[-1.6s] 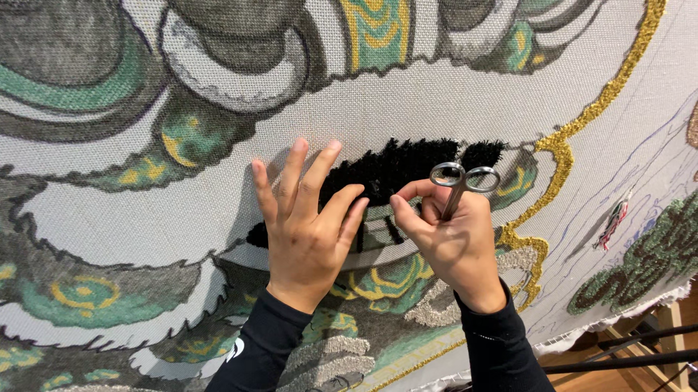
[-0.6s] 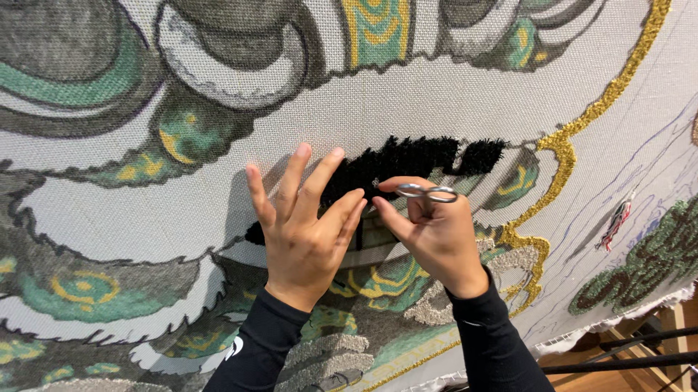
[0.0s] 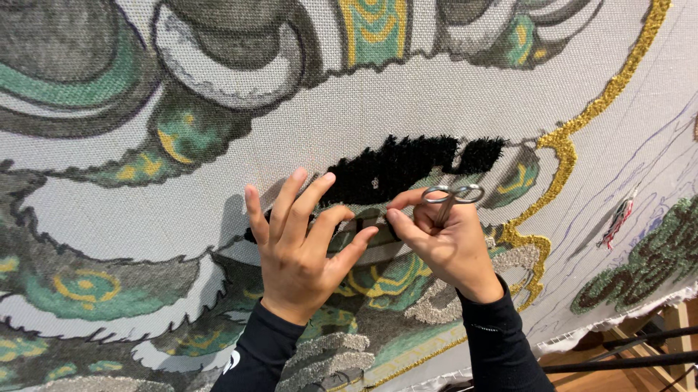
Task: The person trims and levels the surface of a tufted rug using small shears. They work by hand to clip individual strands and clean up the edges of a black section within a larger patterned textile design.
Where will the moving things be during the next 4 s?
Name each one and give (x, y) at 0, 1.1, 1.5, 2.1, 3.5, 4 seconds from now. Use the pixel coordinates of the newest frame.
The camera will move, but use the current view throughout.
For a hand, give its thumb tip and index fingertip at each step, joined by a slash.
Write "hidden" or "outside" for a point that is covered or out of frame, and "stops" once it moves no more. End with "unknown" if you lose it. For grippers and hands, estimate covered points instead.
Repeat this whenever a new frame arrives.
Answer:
small silver scissors: (448, 204) (453, 193) (449, 191) (456, 187) (465, 183) (445, 180)
left hand: (369, 229)/(346, 219) (382, 192)/(374, 142) (383, 192)/(375, 145) (378, 187)/(371, 155) (390, 196)/(369, 194) (379, 187)/(359, 177)
right hand: (395, 214)/(392, 212) (437, 185)/(419, 176) (431, 185)/(412, 178) (440, 181)/(420, 178) (461, 174)/(434, 174) (427, 173)/(407, 171)

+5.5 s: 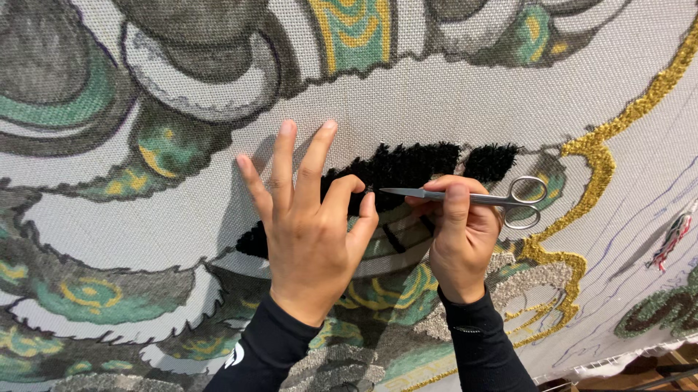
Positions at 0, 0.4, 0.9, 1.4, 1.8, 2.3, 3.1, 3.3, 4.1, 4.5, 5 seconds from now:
small silver scissors: (466, 197) (475, 200) (475, 195) (476, 195) (475, 197) (470, 197) (456, 213) (451, 212) (454, 211) (452, 213) (445, 217)
left hand: (370, 199)/(356, 194) (369, 186)/(356, 198) (373, 217)/(362, 218) (371, 193)/(358, 195) (368, 192)/(358, 196) (369, 217)/(360, 214) (363, 244)/(355, 246) (371, 226)/(359, 230) (368, 205)/(352, 192) (370, 199)/(353, 178) (370, 198)/(353, 177)
right hand: (456, 190)/(432, 189) (470, 190)/(444, 188) (477, 186)/(449, 185) (480, 186)/(449, 187) (478, 186)/(448, 186) (471, 187)/(441, 189) (435, 202)/(421, 193) (429, 201)/(417, 190) (436, 200)/(419, 191) (430, 202)/(414, 194) (426, 207)/(410, 196)

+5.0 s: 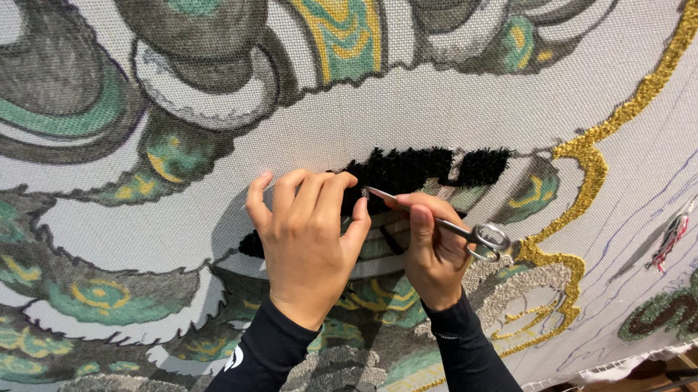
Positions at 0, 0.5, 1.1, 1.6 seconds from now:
small silver scissors: (438, 220) (439, 224) (443, 229) (455, 228)
right hand: (419, 210)/(405, 200) (418, 213)/(405, 203) (422, 217)/(408, 206) (442, 217)/(423, 205)

